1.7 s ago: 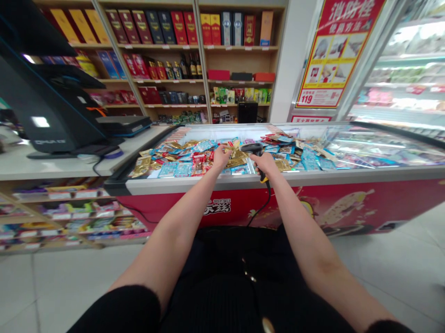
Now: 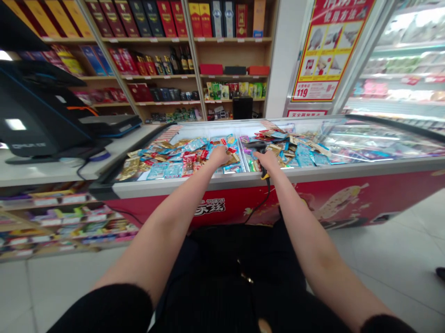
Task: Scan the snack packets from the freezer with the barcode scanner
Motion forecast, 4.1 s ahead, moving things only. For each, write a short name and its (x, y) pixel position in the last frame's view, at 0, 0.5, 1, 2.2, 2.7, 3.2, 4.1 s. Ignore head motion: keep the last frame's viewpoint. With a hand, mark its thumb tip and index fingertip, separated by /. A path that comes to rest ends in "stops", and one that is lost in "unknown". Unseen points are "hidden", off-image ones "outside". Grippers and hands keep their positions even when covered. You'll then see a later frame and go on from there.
black and yellow barcode scanner: (259, 147) (238, 150) (238, 147) (238, 147) (243, 147) (277, 142) (279, 146)
gold snack packet: (231, 160) (220, 161) (215, 155) (218, 153) (222, 152) (257, 146) (262, 151)
left hand: (230, 159)/(229, 155) (220, 170)/(218, 158) (215, 156)/(215, 151) (216, 154)/(216, 149) (220, 153)/(220, 149) (258, 146)/(252, 142) (255, 150)/(252, 143)
right hand: (252, 154)/(255, 158) (233, 158)/(236, 162) (231, 156)/(235, 159) (234, 154)/(237, 159) (238, 155)/(241, 159) (268, 148)/(270, 153) (271, 153)/(274, 157)

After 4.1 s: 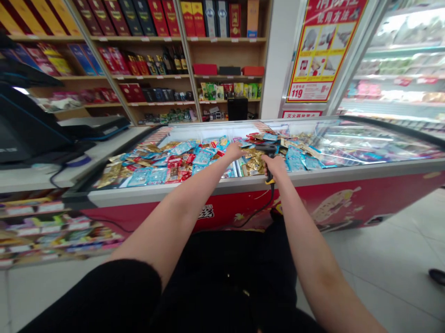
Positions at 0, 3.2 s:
black and yellow barcode scanner: (268, 150) (214, 156)
left hand: (246, 154)/(243, 147) (199, 151)/(195, 147)
right hand: (261, 158)/(263, 162) (210, 164)/(213, 167)

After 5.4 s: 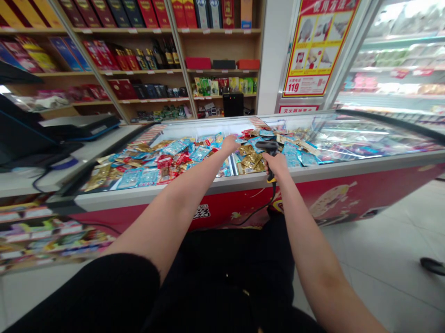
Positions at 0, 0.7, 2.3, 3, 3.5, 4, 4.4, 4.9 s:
black and yellow barcode scanner: (270, 148) (229, 151) (209, 152) (213, 152) (243, 148) (287, 145) (287, 150) (273, 148)
blue snack packet: hidden (215, 165) (193, 149) (211, 146) (227, 143) (267, 139) (258, 146) (258, 146)
left hand: (239, 147)/(239, 140) (221, 168)/(217, 162) (195, 148)/(189, 142) unknown
right hand: (262, 155)/(263, 158) (225, 159)/(227, 164) (205, 163)/(208, 166) (209, 161)/(212, 165) (237, 155)/(239, 160) (278, 151)/(278, 156) (279, 155)/(282, 159) (266, 154)/(268, 157)

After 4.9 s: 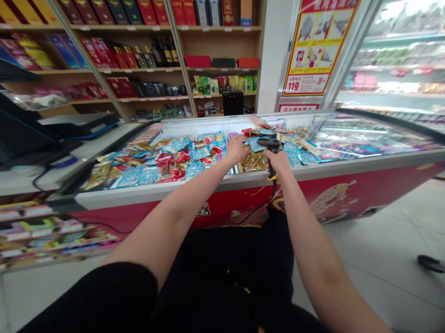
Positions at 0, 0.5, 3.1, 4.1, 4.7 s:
black and yellow barcode scanner: (271, 146) (222, 154) (215, 154) (290, 145) (275, 146)
blue snack packet: (195, 170) (195, 170) (199, 151) (270, 140) (257, 145)
left hand: (247, 148)/(247, 140) (205, 159)/(204, 153) (197, 154)/(195, 151) (266, 142)/(265, 132) (249, 142)/(251, 134)
right hand: (264, 152)/(267, 156) (217, 162)/(219, 166) (210, 161)/(214, 167) (281, 151)/(284, 155) (267, 152)/(270, 156)

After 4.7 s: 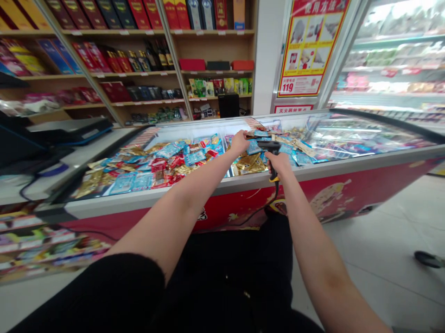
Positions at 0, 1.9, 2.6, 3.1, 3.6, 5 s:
black and yellow barcode scanner: (271, 148) (210, 154) (209, 155) (220, 155) (259, 144) (223, 153)
blue snack packet: hidden hidden (184, 155) (198, 153) (239, 140) (245, 144)
right hand: (264, 154)/(266, 158) (205, 163)/(210, 168) (204, 164)/(209, 170) (214, 164)/(218, 168) (252, 153)/(255, 157) (218, 161)/(221, 164)

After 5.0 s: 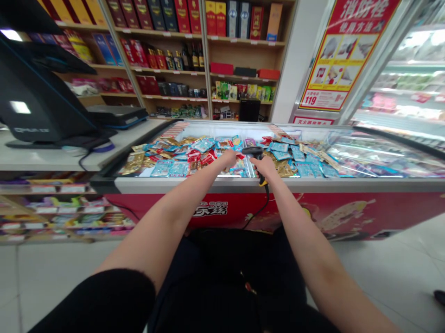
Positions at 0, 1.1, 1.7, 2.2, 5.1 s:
black and yellow barcode scanner: (256, 153) (246, 152) (242, 152) (245, 153) (241, 158)
red snack packet: (239, 157) hidden (220, 139) (223, 139) (279, 148)
right hand: (249, 160)/(253, 163) (240, 161)/(244, 164) (239, 161)/(242, 166) (240, 161)/(244, 165) (236, 165)/(239, 169)

